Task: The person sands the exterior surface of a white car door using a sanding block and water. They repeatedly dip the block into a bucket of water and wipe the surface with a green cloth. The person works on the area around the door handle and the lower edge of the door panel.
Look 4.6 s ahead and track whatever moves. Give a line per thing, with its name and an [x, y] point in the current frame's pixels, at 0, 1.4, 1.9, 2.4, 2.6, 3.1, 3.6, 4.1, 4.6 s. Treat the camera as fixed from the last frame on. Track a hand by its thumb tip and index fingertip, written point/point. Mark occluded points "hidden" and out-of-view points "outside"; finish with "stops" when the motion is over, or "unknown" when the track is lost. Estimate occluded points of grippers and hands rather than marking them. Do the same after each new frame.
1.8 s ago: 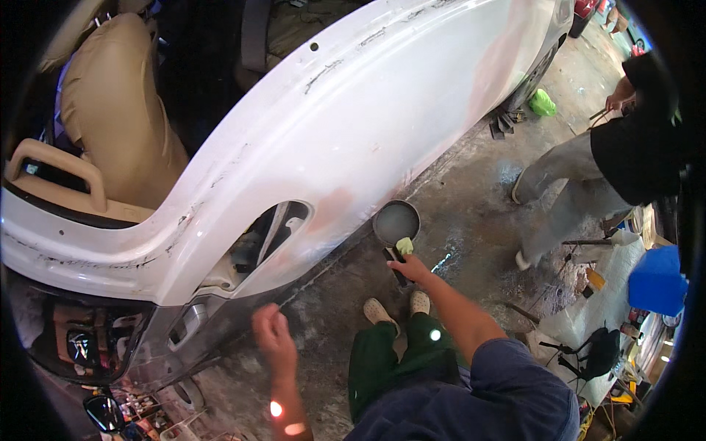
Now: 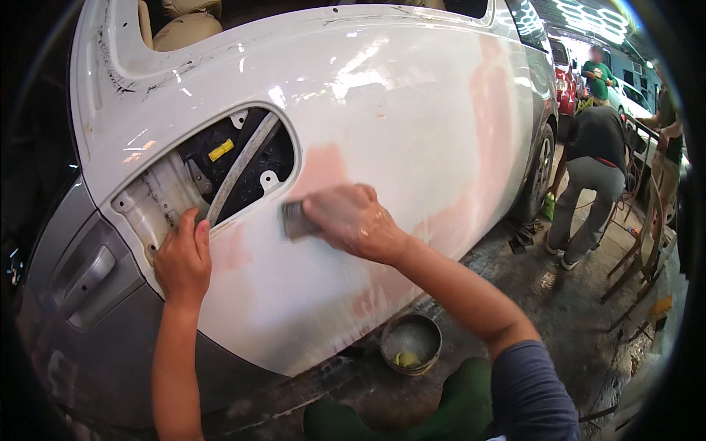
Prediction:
black sanding block with sandpaper: [302, 218] [320, 138] [280, 249] [298, 264] [387, 159] [345, 217] [294, 277] [237, 301] [221, 261]
left hand: [201, 225]/[193, 212] [197, 226]/[193, 210] [201, 223]/[197, 211] [204, 223]/[200, 211] [202, 222]/[197, 209] [205, 221]/[197, 209] [210, 221]/[201, 210] [192, 219]/[200, 209] [167, 212]/[204, 198]
right hand: [332, 225]/[313, 199] [320, 183]/[314, 151] [312, 248]/[299, 233] [324, 258]/[311, 242] [365, 186]/[383, 164] [334, 242]/[349, 222] [314, 286]/[319, 265] [266, 299]/[254, 284] [251, 271]/[229, 255]

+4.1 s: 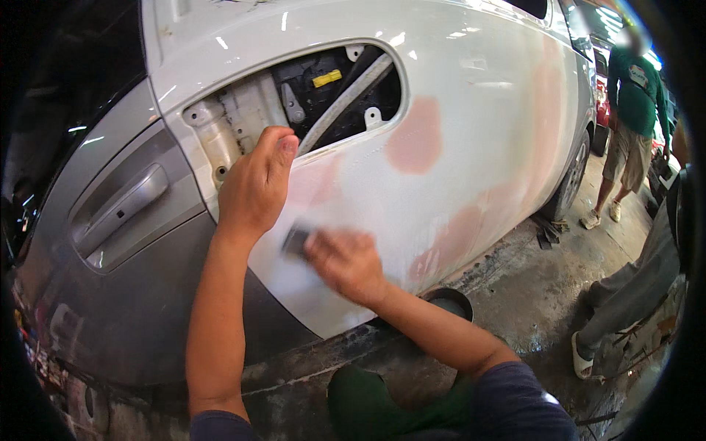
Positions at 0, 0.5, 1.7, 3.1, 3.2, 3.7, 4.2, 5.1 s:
black sanding block with sandpaper: [302, 244] [298, 195] [321, 230] hidden hidden [383, 299] [432, 334] [416, 332]
left hand: [289, 138]/[288, 136] [267, 124]/[287, 129] [255, 142]/[278, 125] [268, 162]/[260, 155] [276, 161]/[268, 154] [271, 142]/[274, 145] [280, 198]/[267, 167] [418, 337]/[410, 332]
right hand: [332, 245]/[328, 226] [328, 210]/[313, 188] [346, 248]/[322, 228] [433, 345]/[434, 340] [440, 337]/[440, 332] [397, 254]/[387, 244] [431, 318]/[426, 311] [423, 336]/[424, 327]

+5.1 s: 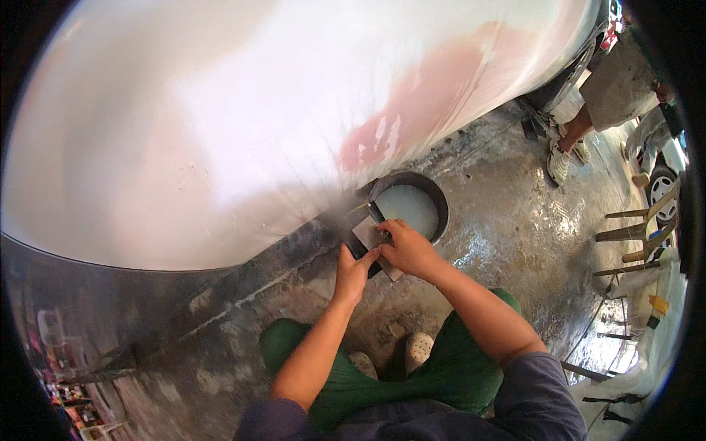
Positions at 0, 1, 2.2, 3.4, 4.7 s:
black sanding block with sandpaper: [372, 239] [379, 238] [380, 243] [365, 243] [405, 225]
left hand: [375, 247]/[365, 236] [367, 240]/[370, 238] [357, 235]/[370, 239] [349, 234]/[343, 231] [319, 270]/[311, 239]
right hand: [382, 247]/[383, 231] [378, 252]/[390, 218] [378, 255]/[393, 216] [380, 231]/[386, 219] [405, 229]/[408, 227]

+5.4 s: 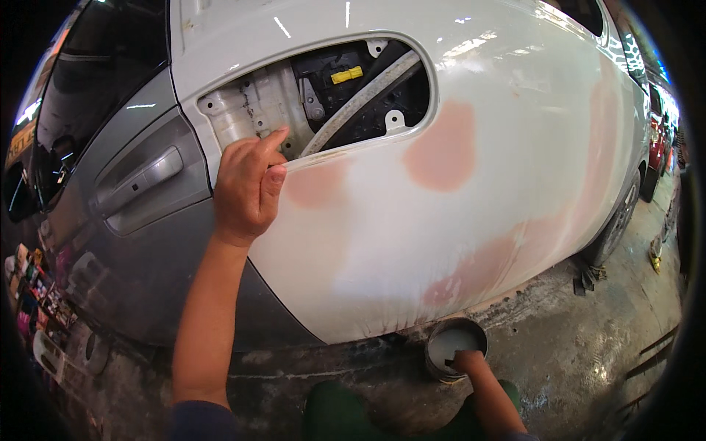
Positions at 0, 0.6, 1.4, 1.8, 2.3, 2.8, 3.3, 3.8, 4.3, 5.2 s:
black sanding block with sandpaper: [452, 362] [348, 191] [357, 147] [326, 155] [271, 226] [348, 160] [359, 152] [269, 208] [309, 184] [351, 151]
left hand: [284, 161]/[286, 135] [240, 127]/[285, 106] [222, 119]/[286, 104] [218, 115]/[285, 102] [227, 114]/[293, 109] [224, 113]/[287, 108] [232, 112]/[292, 110] [241, 118]/[292, 110] [235, 122]/[289, 114] [246, 138]/[291, 114]
right hand: [450, 363]/[457, 359] [374, 223]/[357, 185] [371, 178]/[356, 147] [343, 184]/[324, 155] [303, 250]/[273, 232] [351, 191]/[351, 153] [351, 178]/[373, 144] [297, 238]/[273, 211] [342, 208]/[320, 183] [375, 178]/[356, 151]

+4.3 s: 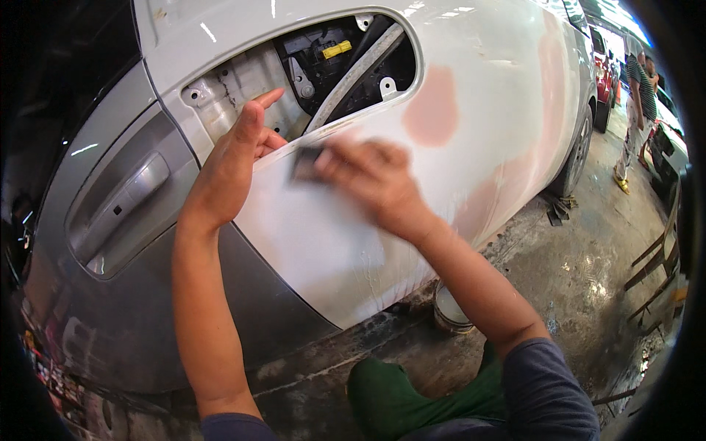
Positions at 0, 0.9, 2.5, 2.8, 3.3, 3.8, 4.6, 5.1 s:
black sanding block with sandpaper: [312, 164] [351, 123] [271, 193] [360, 128] [273, 192] [367, 128] [395, 110] [293, 196]
left hand: [245, 99]/[279, 97] [264, 114]/[283, 95] [249, 97]/[271, 90] [246, 83]/[277, 92] [246, 82]/[274, 94] [248, 86]/[274, 98] [248, 88]/[274, 93] [253, 97]/[280, 95]
right hand: [350, 183]/[327, 160] [377, 146]/[360, 121] [302, 199]/[302, 162] [331, 164]/[355, 126] [290, 218]/[292, 178] [335, 165]/[355, 130] [366, 146]/[380, 115] [337, 213]/[317, 201]

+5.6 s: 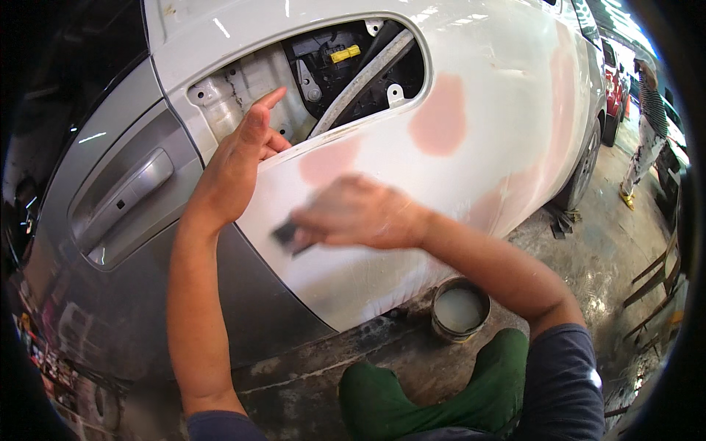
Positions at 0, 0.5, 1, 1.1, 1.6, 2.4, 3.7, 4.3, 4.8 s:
black sanding block with sandpaper: [293, 235] [332, 158] [423, 317] [424, 326] [410, 355] [421, 346] stops
left hand: [252, 106]/[277, 96] [248, 107]/[276, 99] [305, 246]/[291, 188] [314, 243]/[305, 183] [422, 183]/[434, 125] [293, 246]/[297, 189] [464, 140]/[463, 86] [403, 233]/[406, 184] [489, 138]/[494, 93]
right hand: [340, 230]/[315, 222] [374, 178]/[355, 157] [435, 332]/[427, 315] [432, 341]/[424, 326] [418, 360]/[407, 348] [428, 353]/[418, 342] [432, 351]/[422, 341] stops

